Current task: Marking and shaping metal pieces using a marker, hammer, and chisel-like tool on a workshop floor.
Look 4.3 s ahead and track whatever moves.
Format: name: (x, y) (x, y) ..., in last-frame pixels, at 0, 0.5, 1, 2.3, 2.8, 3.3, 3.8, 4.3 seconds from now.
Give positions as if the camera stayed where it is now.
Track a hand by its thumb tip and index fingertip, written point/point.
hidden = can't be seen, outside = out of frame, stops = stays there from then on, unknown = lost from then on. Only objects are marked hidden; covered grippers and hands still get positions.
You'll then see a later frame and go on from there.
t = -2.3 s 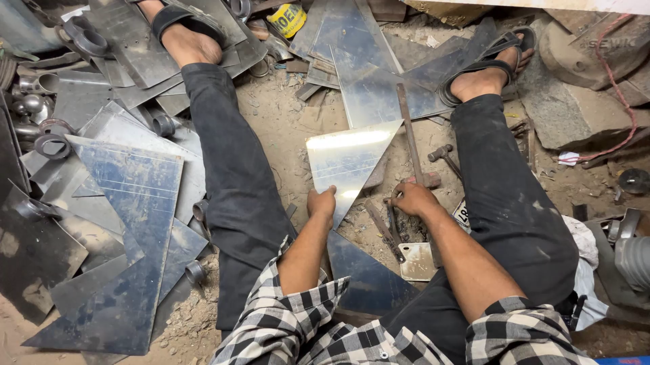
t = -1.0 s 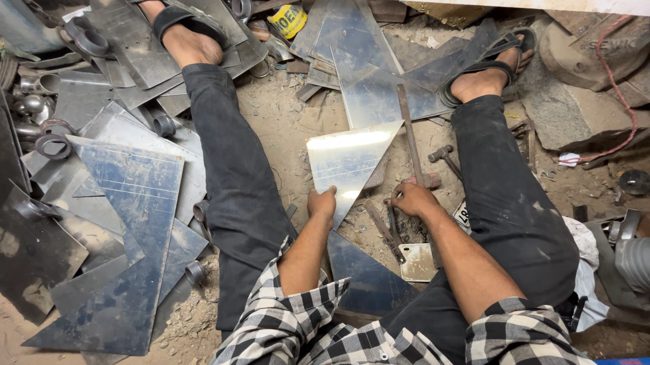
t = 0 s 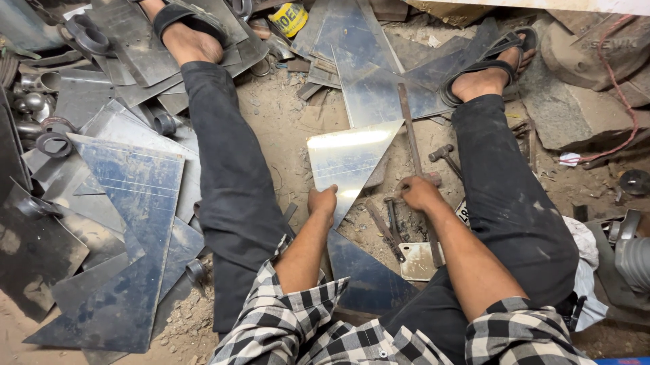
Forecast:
shiny V-notched metal sheet: (343, 193) (337, 201) (335, 200) (329, 211) stops
rusty flat chisel-like scribing tool: (384, 230) (384, 230) (384, 230) (394, 223) (395, 205) (400, 204) (407, 197) (402, 192)
left hand: (335, 187)/(328, 188) (314, 175)/(287, 169) (325, 161)/(307, 148) (294, 138)/(290, 143) (305, 171)/(304, 162) (311, 172)/(300, 180) (282, 208)/(282, 203) (280, 211)/(282, 209)
right hand: (400, 194)/(399, 189) (419, 189)/(414, 183) (408, 187)/(412, 187) (392, 200)/(392, 201) (382, 214)/(394, 203) (387, 210)/(397, 206) (393, 199)/(402, 198) (390, 195)/(398, 194)

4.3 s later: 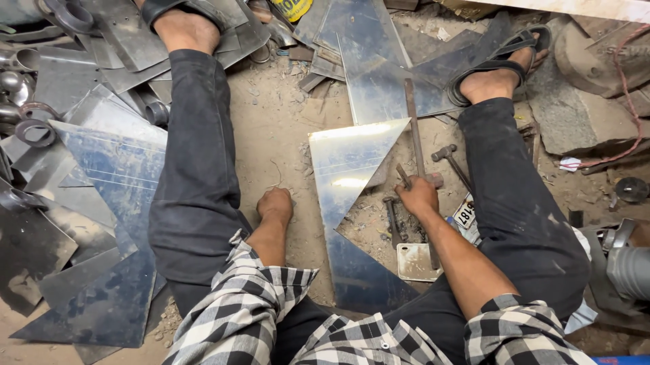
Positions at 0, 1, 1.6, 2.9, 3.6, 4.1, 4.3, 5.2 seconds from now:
flat grey metal strip: hidden (306, 196) (339, 193) (344, 187) stops
rusty flat chisel-like scribing tool: (409, 186) (391, 182) (374, 210) (380, 212) (385, 203) (382, 200) stops
left hand: (282, 200)/(284, 198) (303, 181)/(293, 186) (324, 179)/(317, 190) (336, 178)/(333, 174) (335, 177)/(330, 175) (335, 176)/(332, 174) (339, 178)/(332, 174) (348, 185)/(323, 169)
right hand: (396, 189)/(404, 187) (375, 186)/(383, 183) (355, 216)/(364, 211) (363, 212)/(365, 216) (369, 205)/(370, 211) stops

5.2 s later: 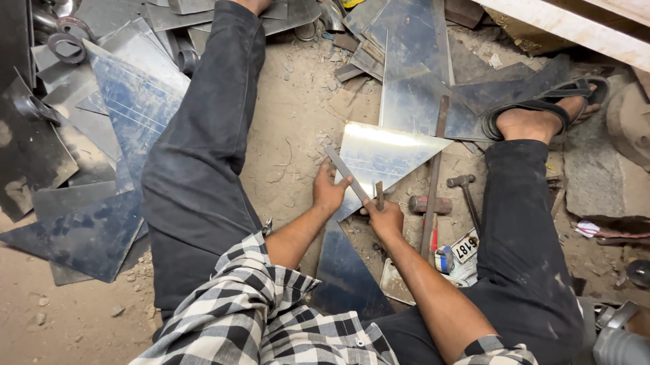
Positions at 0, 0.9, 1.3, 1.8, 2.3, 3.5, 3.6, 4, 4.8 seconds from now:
rusty flat chisel-like scribing tool: (381, 202) (380, 202) (380, 201) (378, 200) (375, 197) (373, 202) (372, 202) (372, 202) (383, 169)
right hand: (365, 200)/(364, 210) (364, 201)/(366, 211) (365, 200)/(366, 207) (363, 199)/(367, 207) (356, 204)/(372, 207) (360, 202)/(368, 198) (360, 201)/(369, 198) (359, 202)/(369, 199) (380, 176)/(378, 162)

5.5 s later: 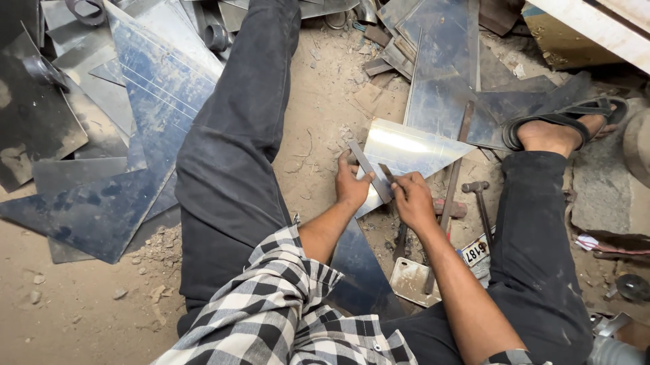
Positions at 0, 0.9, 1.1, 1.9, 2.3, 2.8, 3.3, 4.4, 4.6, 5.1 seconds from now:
rusty flat chisel-like scribing tool: (392, 180) (379, 180) (376, 176) (376, 175) (378, 179) (375, 174) (382, 176) (376, 180) stops
right hand: (394, 185)/(393, 180) (383, 186)/(374, 169) (380, 180)/(371, 164) (384, 184)/(371, 164) (386, 186)/(373, 168) (381, 184)/(369, 165) (389, 187)/(383, 169) (383, 189)/(370, 171) (379, 185)/(369, 167) (380, 183)/(370, 164)

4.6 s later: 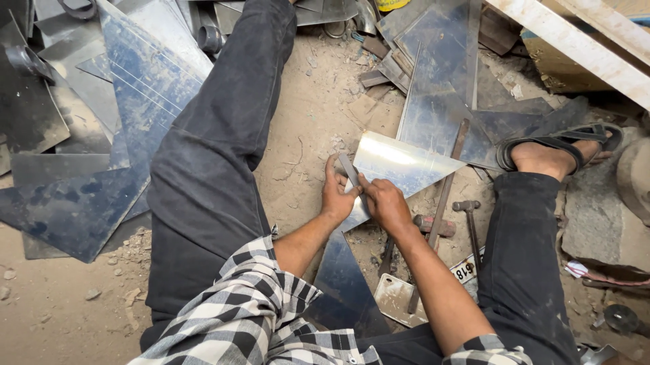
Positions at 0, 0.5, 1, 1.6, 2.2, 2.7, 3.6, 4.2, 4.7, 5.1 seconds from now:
rusty flat chisel-like scribing tool: (364, 185) (366, 185) (365, 187) (367, 189) (368, 184) (369, 187) (370, 189) (369, 188) (437, 212) (431, 215)
left hand: (359, 189)/(337, 154) (361, 189)/(339, 154) (359, 185)/(334, 151) (357, 186)/(334, 149) (365, 189)/(342, 153) (362, 187)/(339, 151) (358, 185)/(336, 150) (360, 187)/(337, 150) (354, 180)/(328, 150) (361, 182)/(351, 181)
right hand: (369, 194)/(360, 176) (370, 193)/(361, 173) (369, 191)/(359, 172) (375, 198)/(361, 177) (372, 191)/(362, 170) (375, 197)/(364, 176) (376, 196)/(363, 176) (374, 195)/(362, 175) (442, 209)/(460, 179) (436, 210)/(436, 201)

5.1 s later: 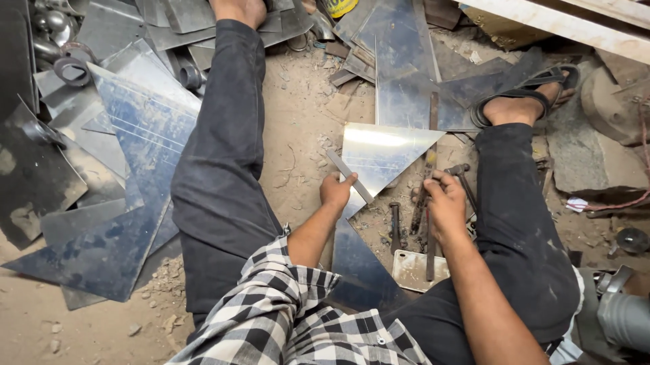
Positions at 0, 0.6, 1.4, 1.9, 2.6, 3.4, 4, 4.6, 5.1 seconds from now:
shiny V-notched metal sheet: (354, 198) (349, 195) (347, 148) (343, 137) (339, 140) (374, 153) (388, 152) (396, 143) (419, 163)
flat grey metal strip: (349, 176) (345, 171) (330, 123) (318, 117) (318, 125) (364, 188) (335, 205) (304, 220) (338, 239)
rusty flat chisel-like scribing tool: (425, 188) (420, 193) (389, 209) (396, 190) (403, 176) (444, 129) (445, 128) (449, 114) (440, 170)
left hand: (355, 175)/(346, 177) (349, 168)/(344, 168) (332, 117)/(333, 119) (321, 111)/(324, 116) (302, 119)/(313, 130) (351, 179)/(350, 179) (334, 169)/(335, 163) (317, 180)/(308, 179) (360, 209)/(353, 208)
right hand: (427, 181)/(425, 173) (419, 185)/(416, 176) (349, 223)/(369, 186) (359, 204)/(376, 165) (376, 199)/(386, 158) (423, 152)/(409, 128) (432, 144)/(408, 132) (431, 119)/(410, 114) (422, 168)/(442, 139)

